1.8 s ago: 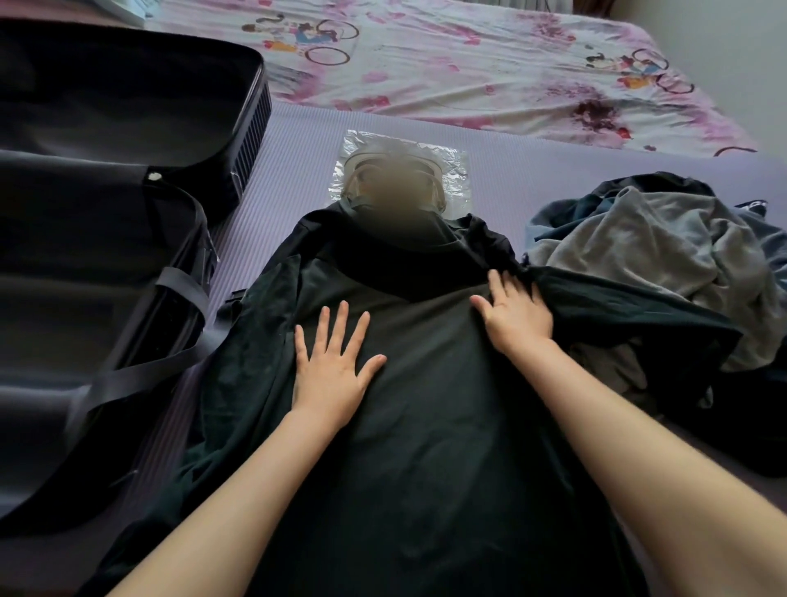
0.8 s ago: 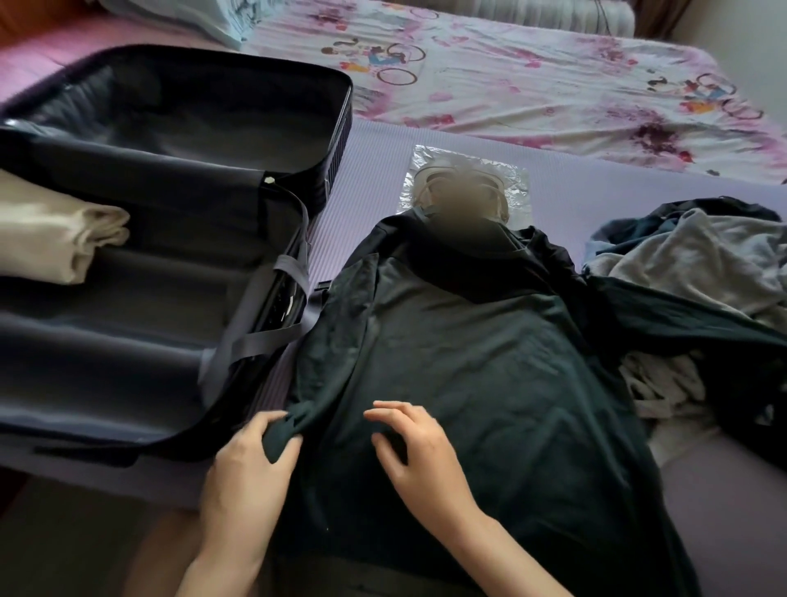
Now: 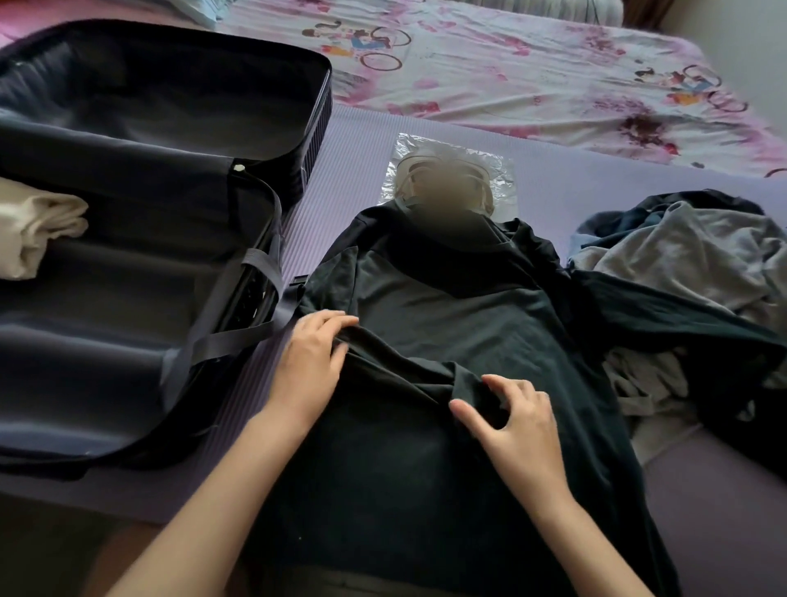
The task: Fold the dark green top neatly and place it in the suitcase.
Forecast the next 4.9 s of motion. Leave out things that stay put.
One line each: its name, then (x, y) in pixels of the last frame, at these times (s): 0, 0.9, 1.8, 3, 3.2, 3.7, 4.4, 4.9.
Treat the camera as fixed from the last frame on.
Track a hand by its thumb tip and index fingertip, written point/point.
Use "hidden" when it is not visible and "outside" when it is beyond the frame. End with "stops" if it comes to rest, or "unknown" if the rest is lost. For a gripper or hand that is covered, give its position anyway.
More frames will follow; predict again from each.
dark green long-sleeved top: (449, 394) (443, 357) (433, 354) (434, 347) (426, 342) (424, 335) (428, 332) (446, 345)
left hand: (341, 343)/(353, 316) (353, 236)/(348, 226) (343, 239)/(340, 226) (341, 315)/(341, 292) (337, 307)/(341, 289) (309, 269)/(316, 248) (349, 258)/(362, 238) (361, 276)/(352, 243)
right hand: (452, 406)/(478, 382) (498, 266)/(509, 247) (491, 297)/(494, 280) (305, 243)/(326, 243) (324, 202)/(327, 207) (351, 182)/(351, 182) (430, 207)/(424, 204) (487, 271)/(493, 263)

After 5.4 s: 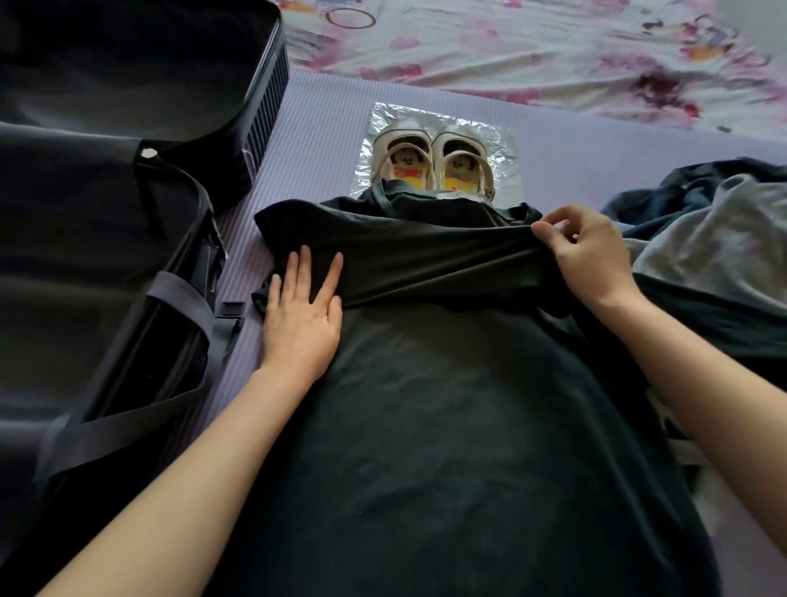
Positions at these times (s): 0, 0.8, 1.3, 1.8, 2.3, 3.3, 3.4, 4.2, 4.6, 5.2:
dark green long-sleeved top: (443, 382) (428, 387) (455, 404) (464, 415) (486, 437) (444, 405) (437, 399) (434, 385) (441, 387) (448, 381)
left hand: (332, 293)/(327, 246) (364, 289)/(350, 245) (476, 321)/(468, 278) (586, 372)/(584, 346) (585, 349)/(622, 367) (405, 348)/(410, 346) (403, 337)/(403, 326) (354, 208)/(328, 188) (432, 302)/(434, 267) (584, 252)/(574, 225)
right hand: (533, 220)/(536, 225) (475, 315)/(489, 272) (718, 356)/(734, 309) outside outside (560, 300)/(539, 282) (577, 279)/(560, 275) (575, 254)/(584, 244) (540, 319)/(545, 277) (596, 375)/(619, 348)

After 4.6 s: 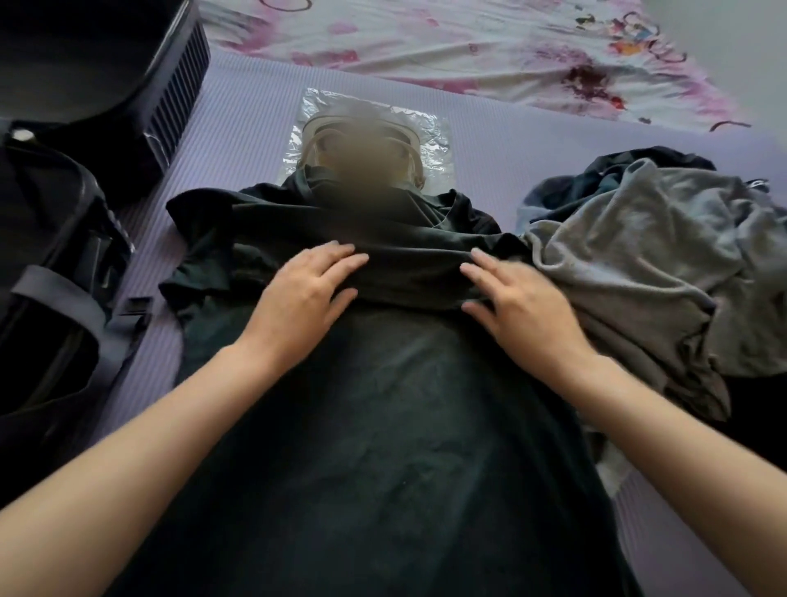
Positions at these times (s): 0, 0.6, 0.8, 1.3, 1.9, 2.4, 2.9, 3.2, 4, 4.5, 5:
dark green long-sleeved top: (375, 375) (378, 369) (388, 370) (380, 367) (380, 367) (385, 366) (366, 366) (374, 367) (394, 364) (400, 354) (424, 396)
left hand: (355, 290)/(358, 254) (501, 235)/(493, 210) (535, 241)/(499, 254) (507, 254)/(491, 265) (492, 207)/(496, 211) (498, 200)/(509, 182) (350, 281)/(337, 229) (331, 288)/(313, 241) (197, 424)/(179, 404) (192, 423)/(174, 422) (377, 497)/(377, 428)
right hand: (463, 303)/(468, 261) (516, 354)/(537, 327) (509, 341)/(530, 324) (514, 320)/(532, 309) (517, 306)/(523, 301) (483, 310)/(495, 272) (444, 274)/(476, 231) (440, 280)/(464, 243) (180, 246)/(218, 247) (223, 237)/(232, 230) (410, 259)/(398, 271)

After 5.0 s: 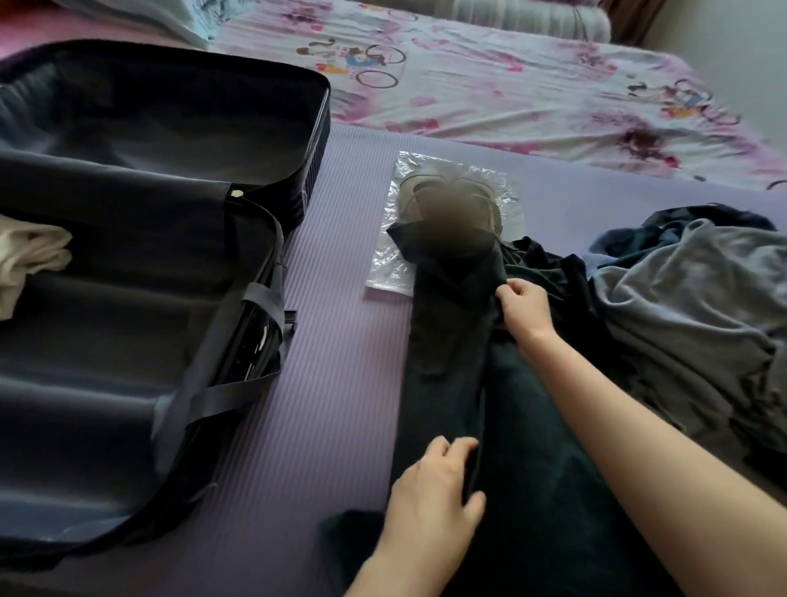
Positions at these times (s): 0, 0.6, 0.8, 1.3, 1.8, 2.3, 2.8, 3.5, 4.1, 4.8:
dark green long-sleeved top: (510, 406) (506, 414) (507, 421) (531, 448) (543, 452) (542, 450) (522, 423) (493, 398) (481, 419) (475, 450)
left hand: (486, 476)/(483, 423) (473, 555)/(474, 522) (424, 528)/(438, 516) (402, 526)/(390, 497) (413, 530)/(398, 503) (410, 509)/(396, 478) (423, 388)/(406, 381) (385, 337)/(382, 343) (366, 401)/(359, 396) (337, 562)/(329, 566)
right hand: (497, 293)/(489, 301) (486, 290)/(507, 281) (481, 355)/(508, 337) (469, 510)/(488, 480) (470, 560)/(501, 509) (505, 502)/(504, 473) (411, 242)/(428, 205) (442, 205)/(439, 221) (469, 488)/(477, 467) outside

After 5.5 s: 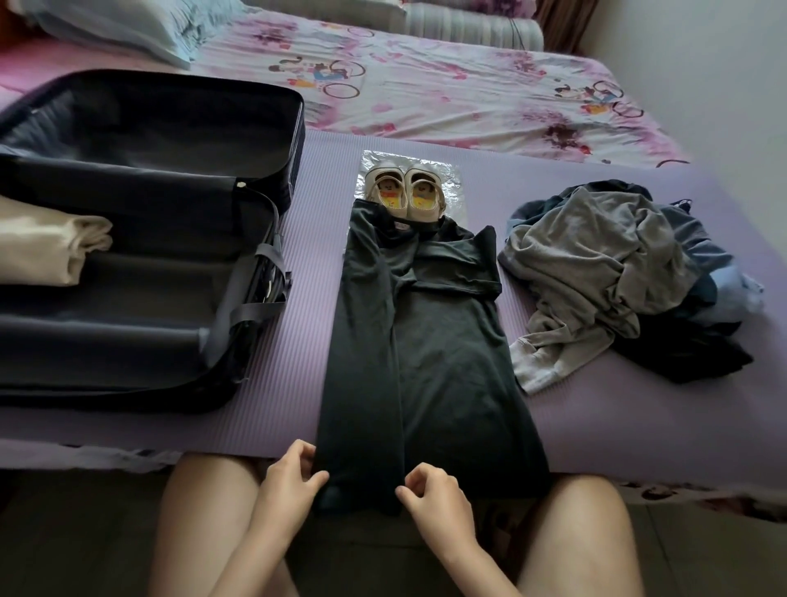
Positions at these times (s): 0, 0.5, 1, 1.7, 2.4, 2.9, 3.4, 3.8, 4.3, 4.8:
dark green long-sleeved top: (424, 351) (422, 351) (422, 334) (429, 335) (416, 314) (394, 322) (397, 328) (395, 329) (391, 344) (390, 347)
left hand: (328, 472)/(321, 457) (305, 451)/(314, 440) (368, 377)/(358, 336) (436, 280)/(435, 270) (474, 262)/(469, 255) (376, 250)/(370, 239) (364, 289)/(368, 280) (370, 390)/(377, 382) (360, 445)/(359, 430) (361, 409)/(353, 399)
right hand: (394, 481)/(401, 482) (389, 467)/(400, 469) (384, 324)/(400, 316) (505, 331)/(518, 331) (488, 344)/(494, 348) (384, 356)/(385, 331) (420, 409)/(424, 394) (408, 433)/(415, 428) (391, 480)/(383, 468) (435, 442)/(450, 440)

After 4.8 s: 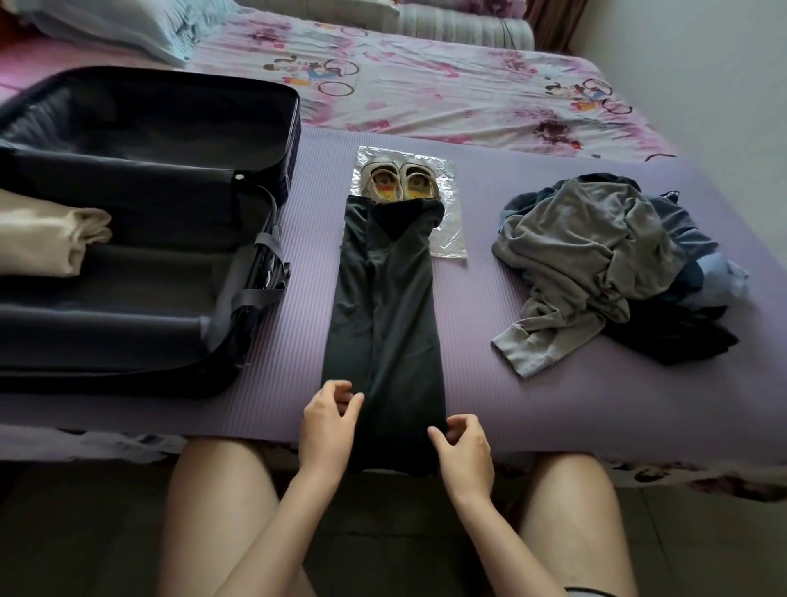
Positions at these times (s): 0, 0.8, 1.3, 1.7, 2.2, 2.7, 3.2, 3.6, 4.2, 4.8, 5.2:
dark green long-sleeved top: (387, 332) (389, 329) (385, 332) (385, 341) (387, 342) (384, 298) (386, 297) (385, 294) (386, 292) (392, 333) (390, 315)
left hand: (360, 392)/(352, 383) (349, 349)/(339, 334) (332, 423)/(325, 420) (341, 447)/(324, 443) (330, 433)/(323, 419) (332, 337)/(313, 319) (332, 328)/(326, 319) (326, 322)/(324, 314) (342, 372)/(346, 363) (345, 405)/(348, 398) (347, 298)/(344, 297)
right hand: (432, 424)/(447, 422) (442, 429)/(449, 429) (432, 439)/(441, 439) (428, 459)/(433, 463) (443, 445)/(449, 432) (446, 359)/(447, 351) (431, 338)/(438, 338) (440, 336)/(445, 335) (431, 373)/(425, 364) (459, 404)/(451, 398) (447, 299)/(442, 305)

